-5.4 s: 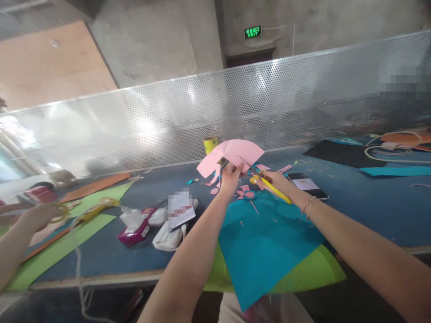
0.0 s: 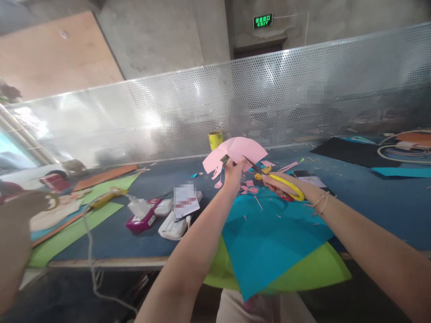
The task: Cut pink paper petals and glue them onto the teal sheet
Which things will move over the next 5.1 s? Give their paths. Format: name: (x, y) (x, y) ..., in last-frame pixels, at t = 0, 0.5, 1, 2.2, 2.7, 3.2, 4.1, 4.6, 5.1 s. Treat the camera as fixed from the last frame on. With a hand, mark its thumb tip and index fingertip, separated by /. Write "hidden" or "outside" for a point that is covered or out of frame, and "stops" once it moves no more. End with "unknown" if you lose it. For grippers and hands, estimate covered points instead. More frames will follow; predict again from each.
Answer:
pink paper sheet: (234, 152) (233, 151) (234, 154) (237, 155) (239, 156) (241, 158) (243, 157) (245, 160) (241, 157)
left hand: (247, 160)/(243, 157) (246, 161)/(242, 158) (246, 162)/(242, 159) (244, 162)/(242, 161) (245, 163)/(243, 163) (246, 164)/(245, 164) (249, 166)/(248, 166) (250, 167)/(248, 166) (246, 162)/(246, 163)

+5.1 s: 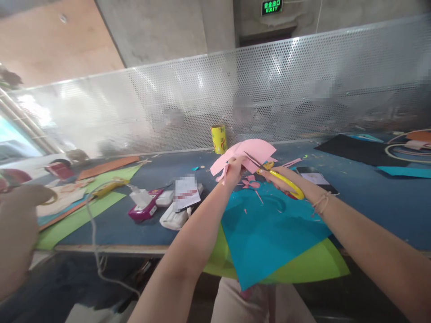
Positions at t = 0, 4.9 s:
yellow-handled scissors: (275, 176) (291, 161)
right hand: (258, 171)/(270, 182) (275, 156)/(278, 163)

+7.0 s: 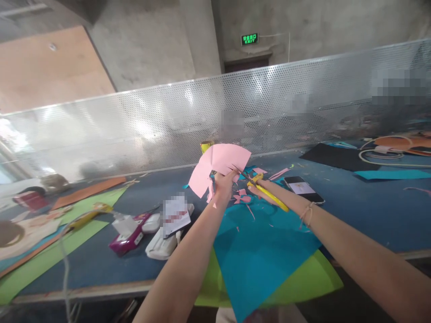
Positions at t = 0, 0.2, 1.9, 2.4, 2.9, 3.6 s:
pink paper sheet: (219, 160) (219, 160) (224, 161) (222, 164) (226, 164) (228, 166)
left hand: (239, 169)/(233, 162) (239, 169)/(234, 164) (237, 170)/(236, 167) (235, 171)/(236, 169) (235, 170)/(237, 169) (236, 171)/(237, 173)
right hand: (248, 190)/(253, 192) (248, 189)/(254, 192) (250, 186)/(263, 203) (250, 187)/(262, 200) (249, 186)/(264, 200) (249, 184)/(260, 198)

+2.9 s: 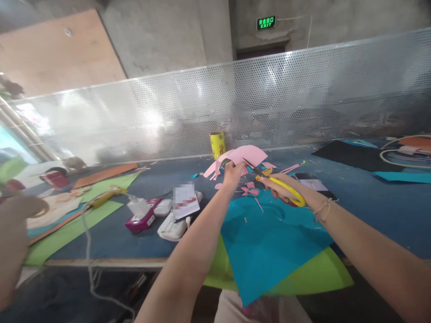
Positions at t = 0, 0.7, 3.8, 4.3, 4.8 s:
right hand: (259, 179)/(273, 194) (260, 176)/(270, 191) (259, 178)/(266, 187) stops

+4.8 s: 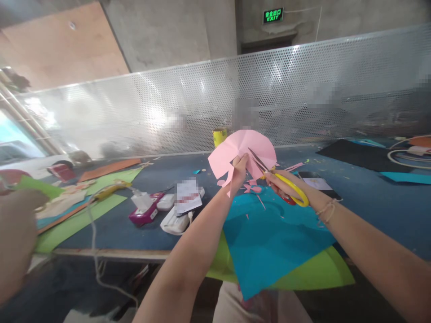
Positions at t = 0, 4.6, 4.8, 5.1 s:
pink paper sheet: (242, 150) (232, 151) stops
yellow-handled scissors: (280, 180) (296, 183) stops
left hand: (248, 155)/(248, 154) (244, 154)/(241, 152) stops
right hand: (264, 173)/(269, 185) (275, 176)/(284, 188) (275, 177)/(283, 187) (274, 178)/(280, 187)

